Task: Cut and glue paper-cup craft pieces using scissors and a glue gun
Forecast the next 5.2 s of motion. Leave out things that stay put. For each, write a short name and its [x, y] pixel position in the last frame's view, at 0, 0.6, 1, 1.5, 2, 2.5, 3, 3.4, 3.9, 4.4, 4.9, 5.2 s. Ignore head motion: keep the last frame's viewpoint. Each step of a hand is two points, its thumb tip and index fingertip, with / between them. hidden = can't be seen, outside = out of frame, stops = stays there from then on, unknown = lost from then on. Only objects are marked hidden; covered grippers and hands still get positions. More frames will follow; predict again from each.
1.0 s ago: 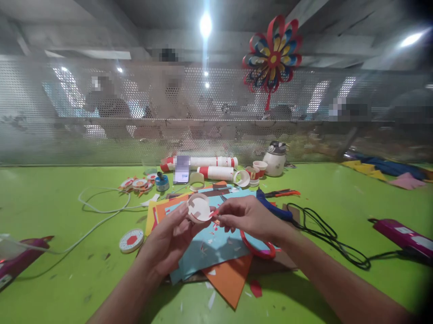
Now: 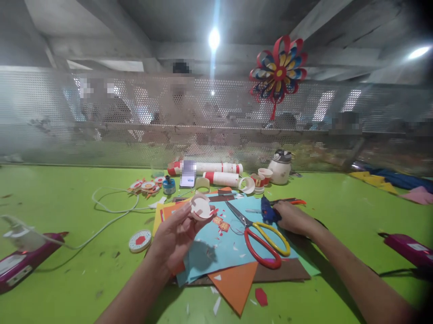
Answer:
white paper-cup craft piece with red strips: [201, 208] [205, 211] [207, 212] [209, 213] [209, 213] [209, 213] [209, 213] [208, 214] [207, 213] stops
blue hot glue gun: [269, 212] [274, 191] [245, 211] [242, 212] [242, 212] [242, 211] [243, 211] [242, 212] [256, 199] [279, 204] [278, 209] [284, 210]
left hand: [192, 205]/[198, 200] [199, 210]/[203, 205] [201, 211]/[204, 205] [205, 211]/[211, 205] [205, 210]/[210, 206] [205, 211]/[210, 207] [205, 211]/[209, 207] [205, 211]/[209, 208] [203, 209]/[208, 207] [200, 210]/[205, 204] [201, 210]/[207, 206] [195, 209]/[204, 199]
right hand: [272, 218]/[271, 212] [272, 195]/[267, 202] [245, 222]/[248, 226] [240, 223]/[245, 227] [242, 221]/[247, 227] [243, 220]/[249, 227] [243, 220]/[251, 228] [242, 222]/[251, 229] [254, 207]/[255, 208] [278, 206]/[278, 201] [277, 201]/[277, 199] [235, 218]/[229, 216]

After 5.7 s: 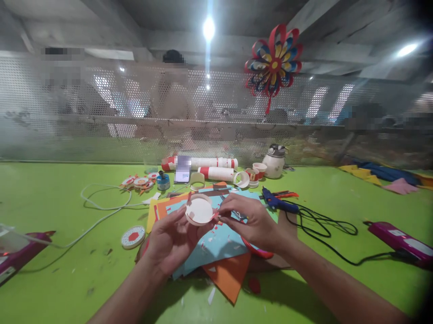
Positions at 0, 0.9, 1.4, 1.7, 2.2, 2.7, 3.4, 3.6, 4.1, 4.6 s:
white paper-cup craft piece with red strips: [200, 210] [213, 220] [216, 223] stops
left hand: [189, 205]/[201, 195] [206, 210]/[218, 213] [209, 212]/[220, 216] [212, 216]/[221, 219] [215, 218]/[222, 222] [214, 219]/[220, 223] [217, 219]/[223, 219] [216, 219]/[222, 221] stops
right hand: [221, 217]/[218, 220] [227, 216]/[233, 224] [228, 219]/[232, 225] [230, 221]/[234, 226] [232, 222]/[235, 227] [231, 221]/[234, 225] [231, 219]/[234, 226] stops

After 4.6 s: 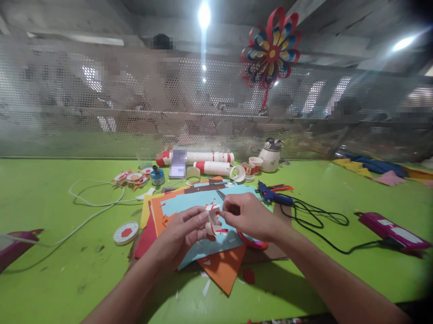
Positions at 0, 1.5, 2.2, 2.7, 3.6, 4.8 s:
white paper-cup craft piece with red strips: [213, 220] [217, 221] [207, 209] [204, 215] [219, 229] [213, 234]
left hand: [209, 215]/[216, 218] [214, 221]/[217, 210] [207, 213]/[204, 195] [200, 209]/[207, 204] [205, 204]/[223, 226] [221, 222]/[213, 226]
right hand: [223, 213]/[228, 220] [223, 212]/[221, 215] [233, 189]/[236, 208] [228, 200]/[225, 196] [221, 219]/[220, 218] [214, 220]/[215, 222]

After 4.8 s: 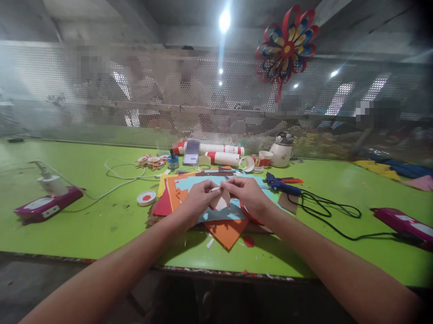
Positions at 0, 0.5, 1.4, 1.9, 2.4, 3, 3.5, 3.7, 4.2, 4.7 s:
left hand: [226, 189]/[219, 194] [227, 189]/[220, 194] [226, 190]/[219, 194] [226, 198]/[218, 201] [217, 189]/[215, 183] [215, 183]/[212, 183] [219, 190]/[217, 189] [220, 190]/[217, 189] [226, 190]/[221, 182] [226, 190]/[221, 178]
right hand: [220, 184]/[221, 190] [222, 185]/[223, 188] [225, 183]/[223, 182] [217, 200]/[215, 193] [219, 189]/[220, 180] [216, 189]/[218, 184] [217, 188]/[220, 191] [218, 185]/[223, 191] [223, 190]/[224, 187] [225, 188]/[225, 185]

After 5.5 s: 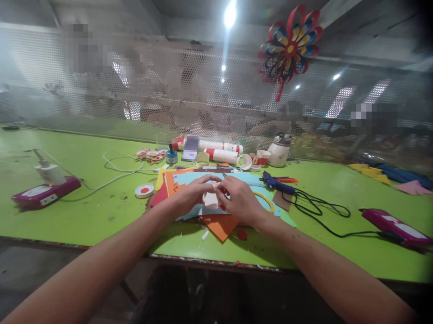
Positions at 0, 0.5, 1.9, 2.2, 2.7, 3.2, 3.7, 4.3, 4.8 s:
white paper-cup craft piece with red strips: [211, 198] [215, 189] [216, 191] [216, 191] [213, 191] [214, 188] [212, 189] [217, 196] [215, 196]
left hand: [220, 191]/[223, 183] [219, 185]/[217, 178] [218, 184]/[216, 177] [221, 182]/[219, 175] [216, 184]/[215, 175] [221, 186]/[217, 177] [213, 183]/[208, 180] [222, 188]/[217, 186] [219, 188]/[216, 188]
right hand: [219, 190]/[219, 196] [225, 184]/[226, 190] [219, 184]/[222, 184] [220, 182]/[220, 182] [217, 182]/[221, 186] [217, 184]/[223, 192] [220, 183]/[227, 191] [219, 185]/[219, 192] [218, 185]/[221, 190]

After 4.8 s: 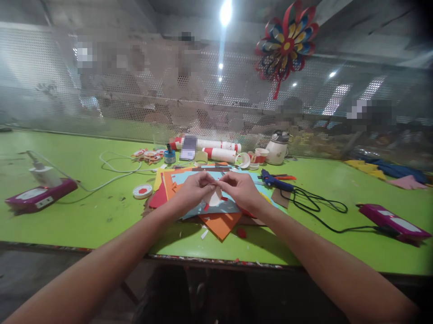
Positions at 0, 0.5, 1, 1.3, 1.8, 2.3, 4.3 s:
white paper-cup craft piece with red strips: [214, 195] [216, 197] [211, 198] [212, 197] [213, 187] [212, 187] [186, 172]
left hand: [217, 187]/[215, 187] [223, 190]/[217, 182] [223, 191]/[218, 182] [218, 194]/[216, 183] [215, 182]/[211, 181] [214, 182]/[209, 179] [188, 162]/[190, 162]
right hand: [217, 184]/[220, 189] [217, 187]/[223, 190] [212, 190]/[216, 191] [212, 189]/[216, 194] [222, 187]/[224, 190] [215, 180]/[214, 182] [216, 189]/[215, 186]

